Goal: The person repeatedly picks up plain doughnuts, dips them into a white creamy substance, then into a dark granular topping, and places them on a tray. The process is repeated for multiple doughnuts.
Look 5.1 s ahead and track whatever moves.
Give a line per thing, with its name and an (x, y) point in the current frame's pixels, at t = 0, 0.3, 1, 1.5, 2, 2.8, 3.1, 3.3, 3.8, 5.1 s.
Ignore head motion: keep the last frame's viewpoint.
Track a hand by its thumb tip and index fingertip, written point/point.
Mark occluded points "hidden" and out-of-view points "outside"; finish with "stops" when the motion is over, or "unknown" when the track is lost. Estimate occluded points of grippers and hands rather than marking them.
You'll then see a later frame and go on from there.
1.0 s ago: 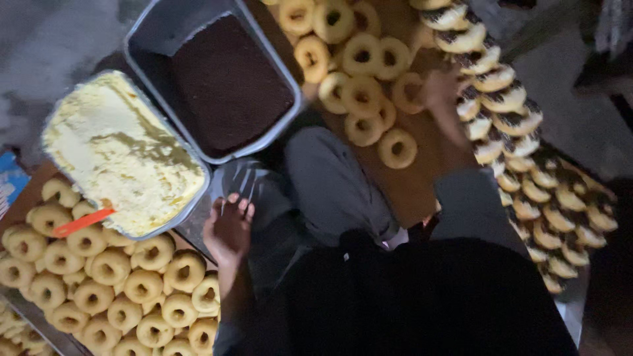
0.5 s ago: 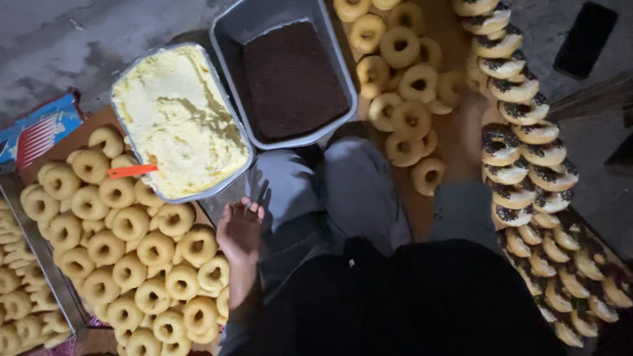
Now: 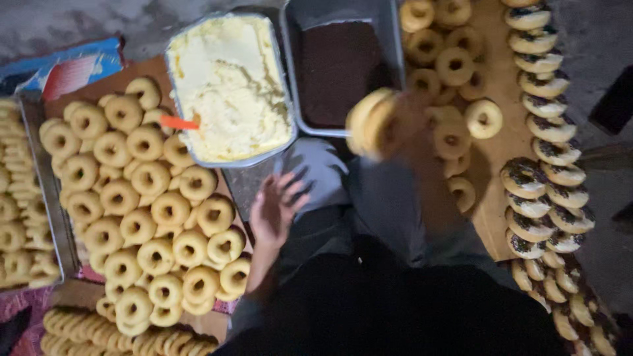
golden ring doughnut: (382, 126) (254, 198) (207, 142) (215, 143) (250, 160) (278, 148) (290, 145) (309, 122) (351, 100) (512, 155)
pale ring doughnut: (364, 121) (255, 194) (249, 171) (248, 169) (258, 172) (279, 175) (292, 166) (287, 166) (297, 167) (358, 84)
left hand: (260, 195)/(273, 179) (237, 191)/(248, 171) (220, 174)/(234, 157) (219, 175)/(236, 157) (232, 175)/(250, 157) (250, 180)/(271, 160) (266, 172)/(284, 154) (263, 170)/(281, 153) (271, 168)/(289, 153) (282, 169)/(294, 164)
right hand: (389, 116)/(395, 101) (277, 204)/(265, 181) (252, 157)/(232, 151) (253, 156)/(235, 144) (282, 178)/(263, 162) (288, 169)/(279, 148) (304, 178)/(298, 145) (329, 139)/(318, 115) (369, 96)/(360, 90) (351, 88)/(352, 74)

